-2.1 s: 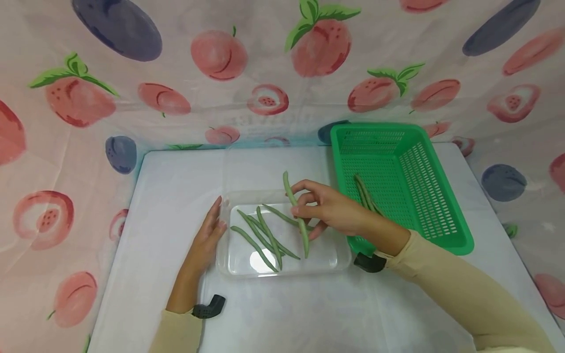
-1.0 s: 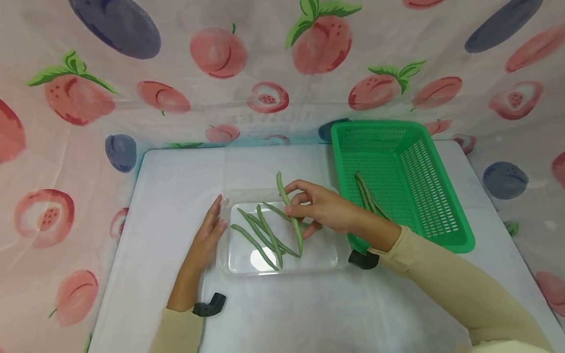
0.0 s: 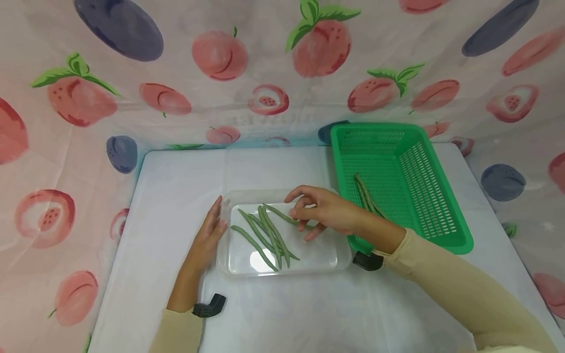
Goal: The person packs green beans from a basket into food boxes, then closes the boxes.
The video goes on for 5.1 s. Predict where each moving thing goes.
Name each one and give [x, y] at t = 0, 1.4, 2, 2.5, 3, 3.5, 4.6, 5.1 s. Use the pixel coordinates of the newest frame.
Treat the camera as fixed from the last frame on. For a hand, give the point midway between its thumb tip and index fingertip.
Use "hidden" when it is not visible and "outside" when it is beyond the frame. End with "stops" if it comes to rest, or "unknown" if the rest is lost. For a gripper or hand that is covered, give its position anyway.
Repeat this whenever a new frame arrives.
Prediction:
green bean: hidden [382, 213] [382, 213] [382, 213] [382, 213] [378, 209] [383, 199] [376, 199]
right hand: [289, 208] [356, 162] [370, 174] [371, 188] [367, 193] [367, 199] [374, 170] [365, 169]

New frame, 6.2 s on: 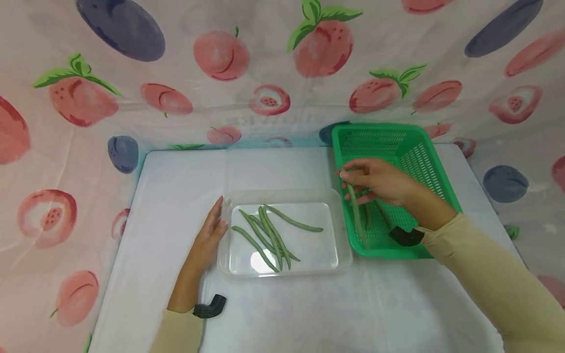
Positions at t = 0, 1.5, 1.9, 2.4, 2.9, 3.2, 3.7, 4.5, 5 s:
green bean: [356, 211] [325, 223] [321, 221] [316, 220] [313, 221] [312, 219] [288, 239] stops
right hand: [340, 175] [308, 185] [302, 186] [295, 185] [295, 187] [297, 190] [297, 192] [346, 168] [370, 165]

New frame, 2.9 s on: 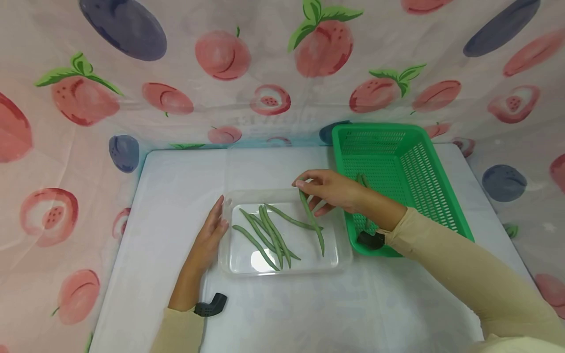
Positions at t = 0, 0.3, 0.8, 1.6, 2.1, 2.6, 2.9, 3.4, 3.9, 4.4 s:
green bean: [313, 220] [312, 218] [289, 238] stops
right hand: [296, 186] [297, 189] [298, 191] [346, 167] [370, 164] [371, 172] [368, 179] [365, 183] stops

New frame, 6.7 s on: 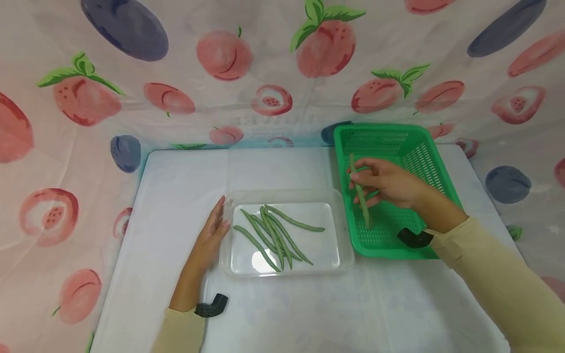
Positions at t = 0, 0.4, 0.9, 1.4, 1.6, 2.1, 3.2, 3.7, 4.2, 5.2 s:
green bean: [359, 191] [350, 194] [338, 197] [329, 203] [326, 204] [319, 209] [313, 214] [307, 228] stops
right hand: [352, 175] [344, 180] [333, 182] [321, 189] [318, 190] [311, 196] [304, 200] [303, 200] [318, 187] [370, 166]

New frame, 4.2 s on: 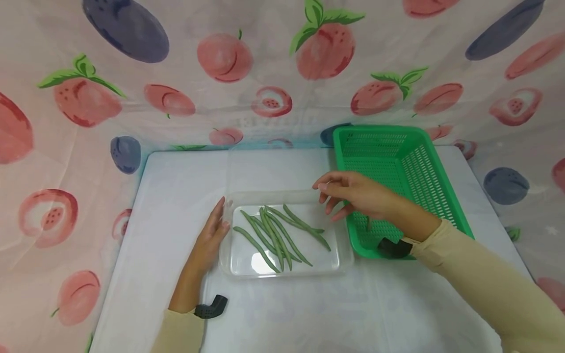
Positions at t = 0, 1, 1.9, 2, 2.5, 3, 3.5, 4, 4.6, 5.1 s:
green bean: [367, 220] [367, 220] [367, 220] [367, 220] [364, 203] [364, 202] [367, 197] [367, 193] [359, 195] [345, 199]
right hand: [318, 188] [369, 167] [361, 185] [360, 185] [360, 191] [362, 187] [363, 182] [360, 176] [349, 179] [335, 184]

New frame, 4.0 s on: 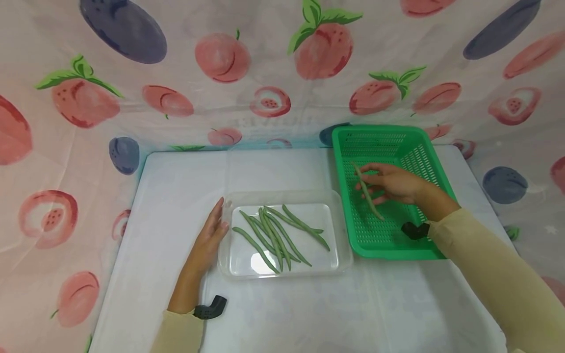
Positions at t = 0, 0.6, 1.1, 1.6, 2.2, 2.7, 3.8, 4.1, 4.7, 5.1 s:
green bean: [365, 192] [357, 195] [344, 198] [327, 206] [312, 209] [304, 215] [303, 217] [290, 237] stops
right hand: [359, 176] [348, 179] [334, 183] [319, 190] [304, 195] [295, 199] [293, 201] [293, 202] [296, 196] [305, 189]

